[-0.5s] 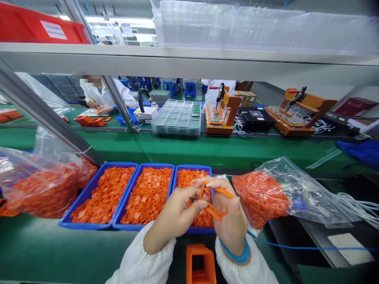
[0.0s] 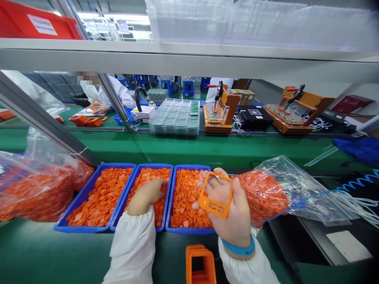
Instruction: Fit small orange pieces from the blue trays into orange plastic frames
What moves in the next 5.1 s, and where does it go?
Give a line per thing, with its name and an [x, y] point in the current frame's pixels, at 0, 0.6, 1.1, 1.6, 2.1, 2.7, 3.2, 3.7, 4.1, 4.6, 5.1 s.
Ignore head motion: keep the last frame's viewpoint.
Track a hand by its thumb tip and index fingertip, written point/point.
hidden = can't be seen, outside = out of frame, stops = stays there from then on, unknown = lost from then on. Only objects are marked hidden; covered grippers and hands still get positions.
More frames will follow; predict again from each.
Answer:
orange plastic frame: [216, 195] [211, 197] [211, 196] [215, 194] [218, 193] [217, 193] [215, 191] [214, 192] [212, 191] [208, 194] [204, 193]
small orange plastic piece: hidden hidden hidden hidden hidden [161, 176] [189, 196] [190, 200] [188, 201] [199, 201] hidden
left hand: [159, 193]/[166, 188] [168, 186]/[164, 188] [169, 187]/[163, 191] [158, 179]/[164, 179] [158, 181]/[165, 179] [168, 175]/[167, 178] [188, 196]/[188, 197] [193, 202]/[196, 197] [194, 216]/[193, 197] [201, 200]/[202, 204] [204, 201]/[210, 205]
right hand: [235, 175]/[217, 172] [227, 175]/[215, 177] [230, 175]/[217, 178] [236, 174]/[222, 175] [238, 174]/[224, 175] [238, 173]/[224, 175] [236, 172]/[221, 173] [234, 172]/[220, 175] [231, 172]/[218, 174] [230, 180]/[212, 179] [221, 179]/[206, 182]

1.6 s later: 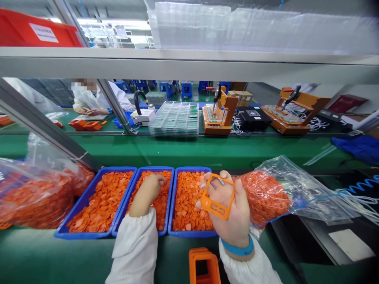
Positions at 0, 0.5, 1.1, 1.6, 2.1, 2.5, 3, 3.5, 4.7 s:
orange plastic frame: [218, 196] [220, 196] [220, 195] [218, 193] [217, 195] [215, 194] [211, 197] [207, 196] [207, 193]
small orange plastic piece: hidden hidden [162, 179] [192, 199] [193, 203] [191, 204] [202, 204] hidden hidden
left hand: [160, 182]/[166, 183] [160, 184]/[167, 182] [169, 179]/[168, 181] [191, 199]/[191, 200] [196, 205]/[199, 200] [198, 219]/[196, 200] [204, 203]/[205, 207] [206, 203]/[212, 208] [208, 201]/[211, 211]
right hand: [238, 176]/[224, 177] [240, 176]/[226, 177] [240, 175]/[226, 177] [238, 174]/[223, 175] [236, 174]/[222, 177] [232, 174]/[220, 176] [232, 182]/[215, 182] [223, 181]/[208, 184] [223, 180]/[209, 181]

